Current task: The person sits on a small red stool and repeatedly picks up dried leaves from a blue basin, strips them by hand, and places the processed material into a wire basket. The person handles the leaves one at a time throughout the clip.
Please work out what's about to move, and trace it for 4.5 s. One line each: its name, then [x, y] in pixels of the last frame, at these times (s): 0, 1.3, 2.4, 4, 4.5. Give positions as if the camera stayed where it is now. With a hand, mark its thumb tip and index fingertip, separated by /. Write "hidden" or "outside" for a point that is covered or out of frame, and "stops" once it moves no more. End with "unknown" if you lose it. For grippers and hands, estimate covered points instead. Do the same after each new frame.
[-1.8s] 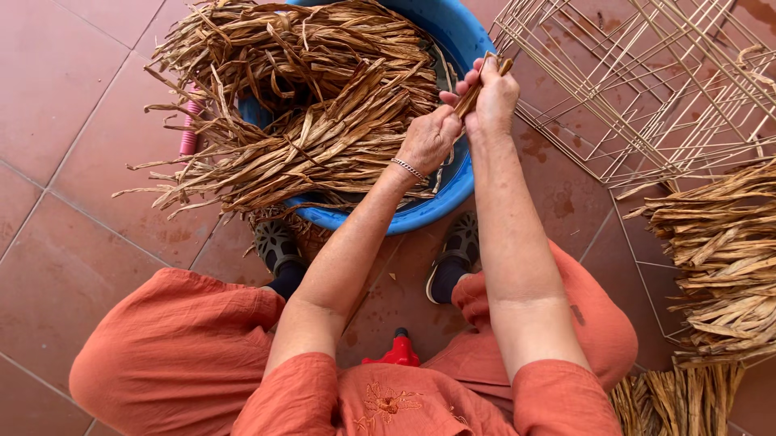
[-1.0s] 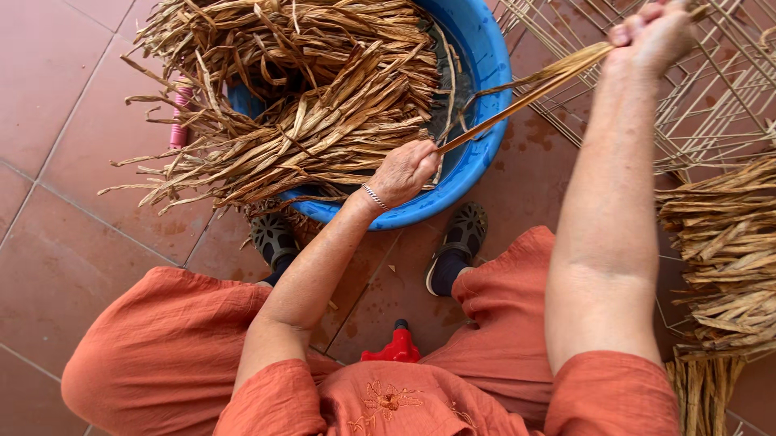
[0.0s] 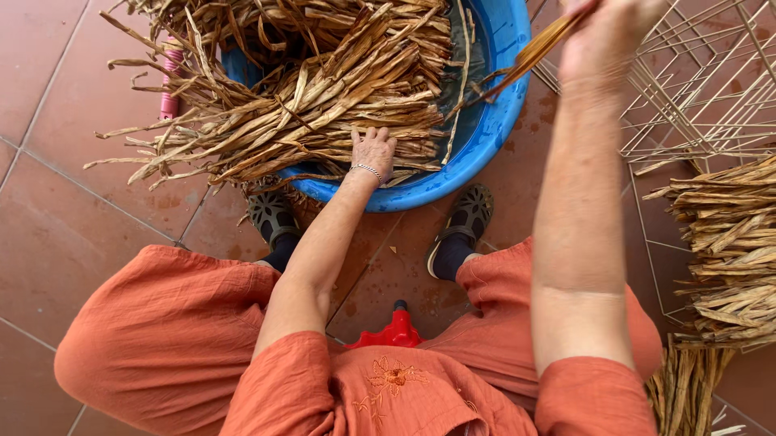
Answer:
bunch of long dried brown leaves: hidden [487, 53] [467, 58] [581, 34] [487, 122]
left hand: [386, 153]/[394, 142] [396, 59]/[403, 54] [434, 89]/[436, 94] [369, 140]/[372, 137] [400, 102]/[401, 95]

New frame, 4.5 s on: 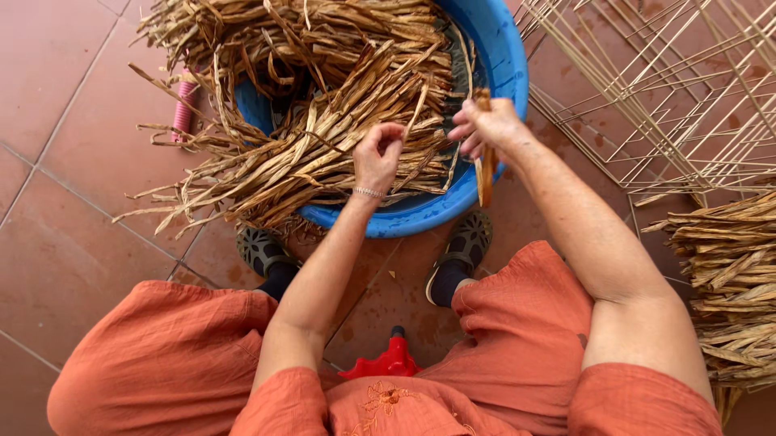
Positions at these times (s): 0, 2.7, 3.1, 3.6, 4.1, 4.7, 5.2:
bunch of long dried brown leaves: [484, 163] [533, 102] [497, 150] [472, 119] [489, 51] [532, 19] [567, 28]
left hand: [400, 141]/[401, 134] [395, 159]/[397, 155] [407, 146]/[409, 146] [455, 102]/[459, 88] [485, 62]/[475, 66] [483, 102]/[476, 105] [447, 144]/[445, 145]
right hand: [467, 98]/[458, 112] [556, 33]/[559, 42] [478, 85]/[471, 97] [473, 64]/[460, 60] outside/[482, 17] outside outside

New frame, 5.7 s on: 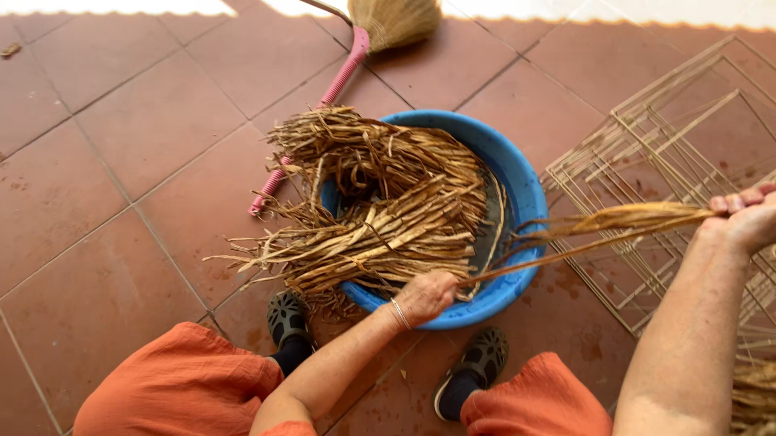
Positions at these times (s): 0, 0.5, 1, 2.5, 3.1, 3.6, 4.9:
bunch of long dried brown leaves: [618, 222] [646, 229] [558, 219] [485, 242] [496, 233] [498, 226] [591, 221]
left hand: [450, 288]/[448, 289] [417, 284]/[419, 283] [420, 272]/[423, 267] [447, 199]/[453, 193] [466, 185]/[469, 174] [519, 169]/[516, 175] [452, 279]/[450, 278]
right hand: outside outside [638, 167]/[615, 169] [462, 187]/[460, 185] [489, 162]/[481, 165] [544, 140]/[529, 146] [771, 179]/[751, 179]

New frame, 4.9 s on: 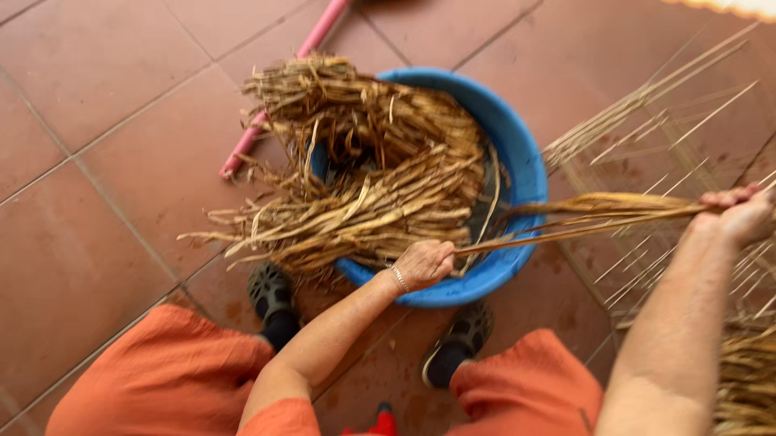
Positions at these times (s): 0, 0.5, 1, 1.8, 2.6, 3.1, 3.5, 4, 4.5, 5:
bunch of long dried brown leaves: [600, 208] [602, 216] [561, 232] [537, 209] [602, 193] [601, 208] [613, 233] [608, 226] [556, 235] [522, 238]
left hand: [454, 259]/[452, 257] [399, 274]/[402, 269] [448, 233]/[460, 221] [545, 168]/[545, 166] [582, 210]/[573, 212] [544, 243]/[540, 242] [458, 274]/[454, 275] [398, 281]/[397, 279] [444, 229]/[444, 223] [514, 195]/[520, 195]
right hand: [774, 178]/[756, 177] [702, 180]/[684, 188] [585, 174]/[589, 179] [569, 163]/[552, 154] [671, 141]/[653, 144] [713, 165]/[699, 164] [774, 210]/[755, 206] [703, 193]/[685, 198] [573, 176]/[575, 173] [529, 185]/[514, 185]

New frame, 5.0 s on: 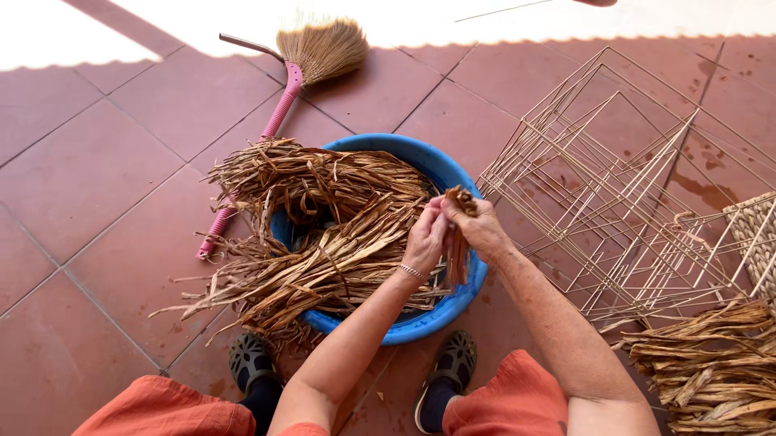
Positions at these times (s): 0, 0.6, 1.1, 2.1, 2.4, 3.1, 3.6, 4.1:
bunch of long dried brown leaves: [456, 246] [470, 228] [507, 217] [544, 233] [509, 229] [468, 238] [464, 223] [508, 208]
left hand: [445, 213]/[451, 212] [459, 213]/[459, 219] [455, 248]/[454, 252] [373, 317]/[378, 309] [398, 283]/[394, 276] [434, 229]/[439, 229] [458, 192]/[466, 191] [480, 230]/[481, 238]
right hand: [447, 200]/[438, 203] [485, 170]/[478, 177] [547, 158]/[539, 163] [625, 187]/[611, 193] [551, 182]/[542, 188] [453, 190]/[450, 193] [469, 174]/[465, 179] [556, 151]/[548, 157]

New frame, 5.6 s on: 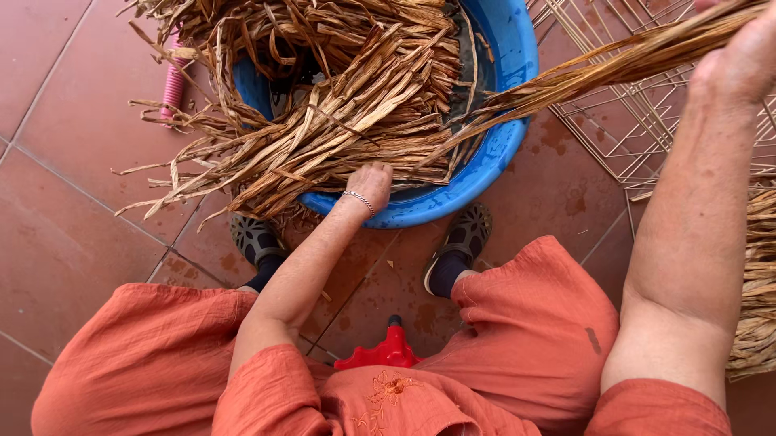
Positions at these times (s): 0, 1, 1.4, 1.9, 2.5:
bunch of long dried brown leaves: [612, 69] [508, 66] [449, 62] [454, 47] [482, 30]
left hand: [383, 179]/[384, 177] [451, 78]/[455, 47] outside [442, 3]/outside [464, 58]/[460, 68]

